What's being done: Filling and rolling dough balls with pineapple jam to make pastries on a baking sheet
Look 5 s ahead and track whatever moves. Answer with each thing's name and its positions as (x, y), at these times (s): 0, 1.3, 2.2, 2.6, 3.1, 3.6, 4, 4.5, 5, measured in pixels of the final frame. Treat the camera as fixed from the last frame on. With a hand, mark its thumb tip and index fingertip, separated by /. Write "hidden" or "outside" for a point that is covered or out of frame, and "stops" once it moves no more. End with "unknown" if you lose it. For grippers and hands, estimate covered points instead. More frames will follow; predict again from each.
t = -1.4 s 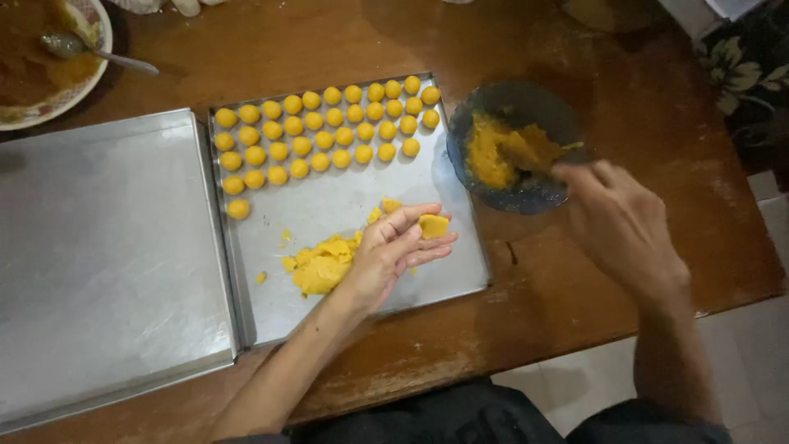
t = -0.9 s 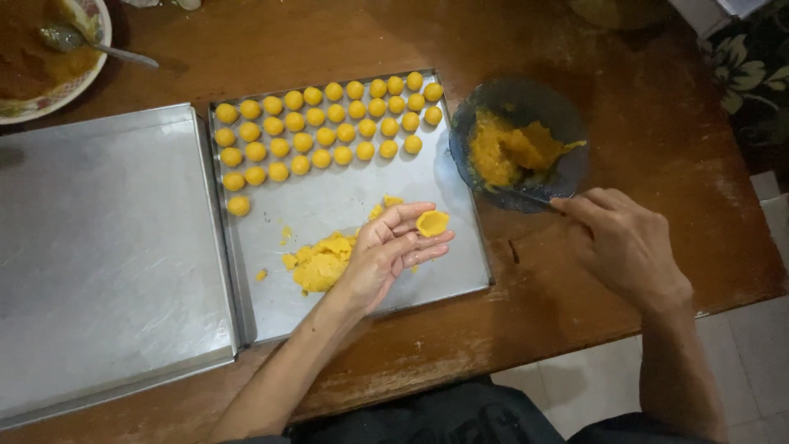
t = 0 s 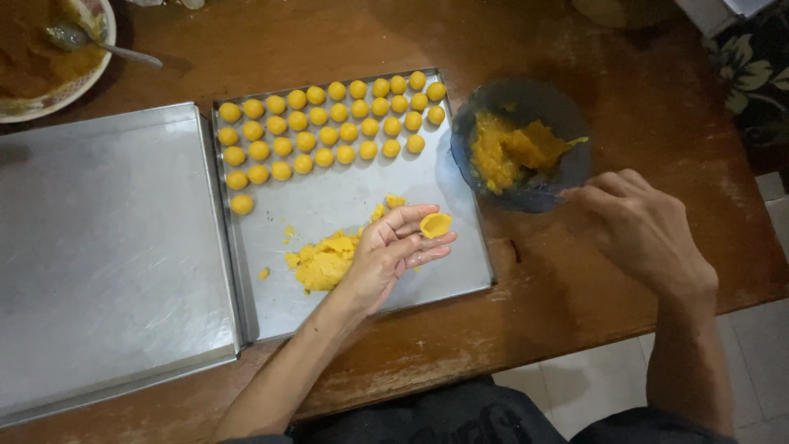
black-handled knife: (561, 195) (548, 198) (507, 219) (483, 217) (531, 174) (518, 184) stops
yellow dough ball with jam filling: (435, 224) (436, 227) (422, 215) (419, 213) (402, 206) (392, 222) (387, 226) (377, 220) (372, 219)
left hand: (423, 238)/(437, 213) (425, 241)/(439, 215) (411, 226)/(423, 200) (409, 223)/(421, 199) (395, 218)/(405, 191) (380, 235)/(388, 202) (391, 235)/(389, 205) (368, 227)/(375, 200) (364, 231)/(367, 199)
right hand: (592, 214)/(566, 199) (567, 213)/(548, 200) (541, 227)/(518, 214) (515, 222)/(490, 216) (549, 187)/(534, 164) (421, 231)/(420, 215) (391, 237)/(395, 222) (416, 228)/(415, 218) (394, 218)/(383, 214)

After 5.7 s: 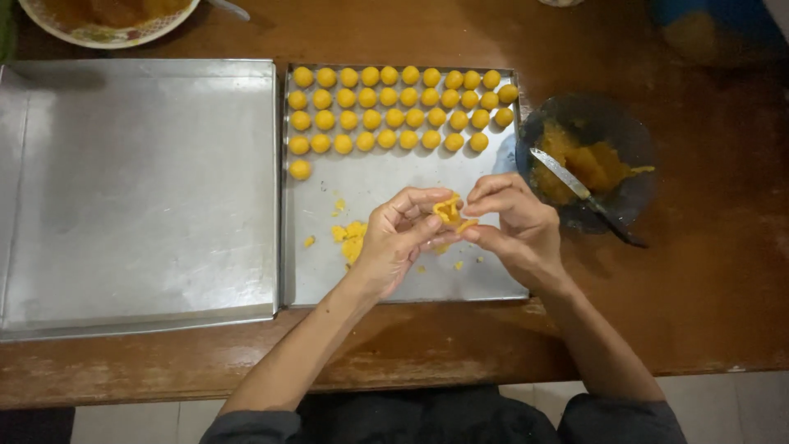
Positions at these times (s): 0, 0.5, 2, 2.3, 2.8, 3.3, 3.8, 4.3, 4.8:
yellow dough ball with jam filling: (450, 213) (450, 216) (454, 229) stops
left hand: (442, 214)/(448, 192) (446, 219)/(448, 191) (464, 235)/(470, 216) (451, 218)/(468, 197) (459, 227)/(465, 207) (456, 226)/(463, 209) (458, 219)/(466, 191) (454, 221)/(463, 198) (445, 214)/(468, 193)
right hand: (461, 232)/(468, 208) (454, 235)/(453, 207) (457, 243)/(455, 222) (456, 232)/(453, 206) (454, 238)/(452, 217) (455, 244)/(451, 210) (445, 253)/(450, 197) (456, 246)/(458, 195) (444, 240)/(444, 206)

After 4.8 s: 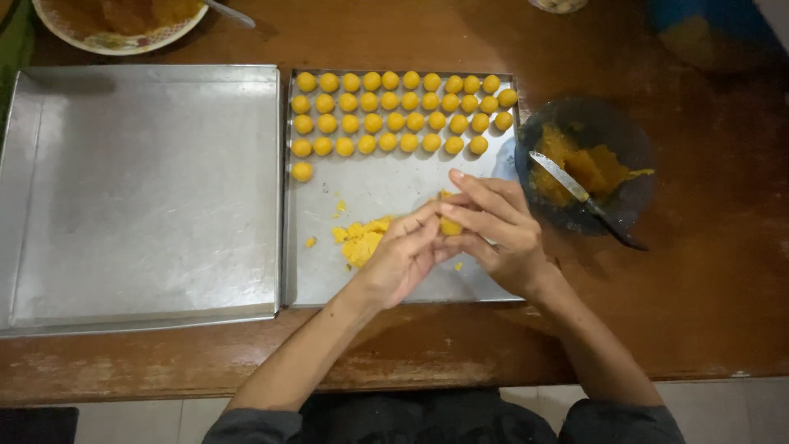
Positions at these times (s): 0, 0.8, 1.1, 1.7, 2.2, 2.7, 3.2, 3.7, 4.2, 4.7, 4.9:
yellow dough ball with jam filling: (451, 224) hidden hidden (417, 243) (451, 233) (454, 232) (455, 230) (441, 239) (426, 247) (410, 256) (414, 248)
left hand: (442, 215)/(465, 195) (373, 184)/(453, 172) (370, 188)/(446, 174) (383, 183)/(451, 178) (449, 225)/(460, 212) (454, 237)/(461, 214) (454, 231)/(463, 210) (383, 188)/(445, 171) (349, 173)/(420, 150) (361, 184)/(425, 163) (378, 185)/(442, 174)
right hand: (441, 241)/(441, 207) (396, 313)/(382, 249) (400, 313)/(387, 247) (413, 268)/(408, 219) (433, 260)/(444, 206) (451, 251)/(452, 226) (445, 246)/(447, 221) (396, 337)/(373, 266) (410, 352)/(381, 276) (453, 315)/(410, 257) (422, 273)/(406, 226)

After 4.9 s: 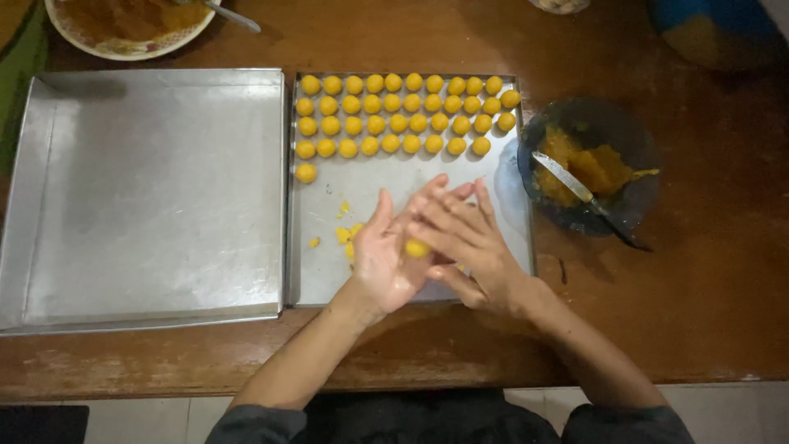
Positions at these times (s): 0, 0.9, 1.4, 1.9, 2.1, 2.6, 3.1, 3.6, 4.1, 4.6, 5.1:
yellow dough ball with jam filling: (417, 248) (460, 233) (440, 240) (420, 246) (412, 248) (443, 237) (460, 231) (462, 237) (406, 252) (417, 251) (450, 236)
left hand: (381, 186)/(445, 174) (453, 228)/(469, 222) (382, 189)/(439, 171) (368, 186)/(437, 167) (383, 191)/(448, 176) (412, 201)/(458, 196) (454, 227)/(472, 207) (450, 227)/(462, 232) (355, 183)/(417, 162) (381, 190)/(445, 177) (434, 220)/(462, 224)
right hand: (425, 273)/(409, 226) (452, 254)/(454, 213) (401, 329)/(387, 268) (424, 321)/(410, 256) (428, 297)/(406, 244) (440, 259)/(435, 216) (443, 252)/(455, 204) (444, 261)/(454, 221) (426, 310)/(408, 253) (423, 276)/(411, 237) (435, 255)/(443, 214)

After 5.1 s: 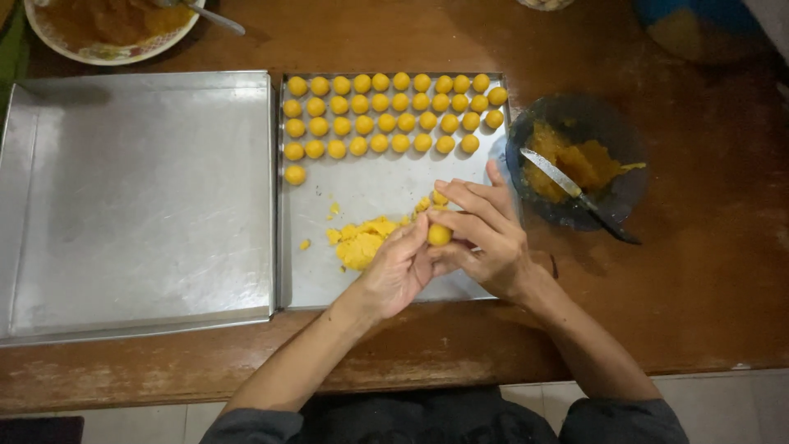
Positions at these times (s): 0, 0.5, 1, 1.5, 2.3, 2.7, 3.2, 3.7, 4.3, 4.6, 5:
black-handled knife: (579, 195) (579, 195) (579, 195) (579, 195) (579, 195) (579, 195) (579, 195) (579, 195) (601, 178) stops
yellow dough ball with jam filling: (439, 234) (440, 231) (444, 231) (413, 246) (410, 246) (434, 235) (482, 171) (475, 171) (491, 136) stops
dark blue bowl of pineapple jam: (577, 162) (577, 162) (577, 162) (577, 162) (577, 162) (577, 162) (577, 162) (577, 162) (605, 143) (606, 146) (606, 151)
left hand: (424, 219)/(452, 222) (432, 215)/(453, 215) (438, 217)/(444, 224) (385, 191)/(445, 177) (376, 189)/(437, 179) (422, 213)/(448, 215) (422, 214)/(453, 203) (422, 216)/(456, 209) (421, 213)/(453, 207) (415, 211)/(447, 201) (371, 189)/(401, 168)
right hand: (425, 253)/(431, 212) (423, 255)/(433, 212) (421, 254)/(436, 207) (405, 280)/(408, 231) (413, 267)/(403, 226) (420, 256)/(423, 214) (470, 181)/(474, 160) (461, 183)/(469, 158) (483, 152)/(491, 127) stops

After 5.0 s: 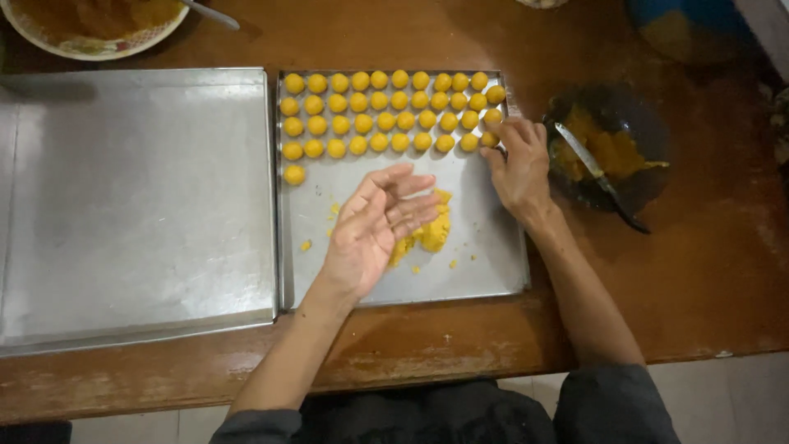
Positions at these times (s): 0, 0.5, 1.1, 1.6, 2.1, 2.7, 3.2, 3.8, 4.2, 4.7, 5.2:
small piece of yellow dough: (441, 197) (441, 196) (440, 203) (441, 204) (449, 202) (458, 216) (445, 215) (427, 207) (449, 223) (451, 221) (456, 218)
left hand: (379, 191)/(407, 169) (380, 191)/(396, 165) (390, 193)/(403, 168) (395, 194)/(407, 170) (434, 213)/(435, 176) (456, 233)/(454, 185) (452, 229)/(451, 182) (430, 212)/(435, 187) (446, 224)/(460, 191) (446, 226)/(453, 185) (445, 224)/(453, 188)
right hand: (480, 151)/(487, 130) (437, 213)/(435, 187) (443, 220)/(435, 195) (444, 208)/(440, 195) (455, 202)/(457, 187) (459, 218)/(459, 205) (459, 215)/(454, 216) (466, 224)/(464, 217) (454, 221)/(450, 213) (457, 217)/(452, 216) (460, 213)/(454, 206)

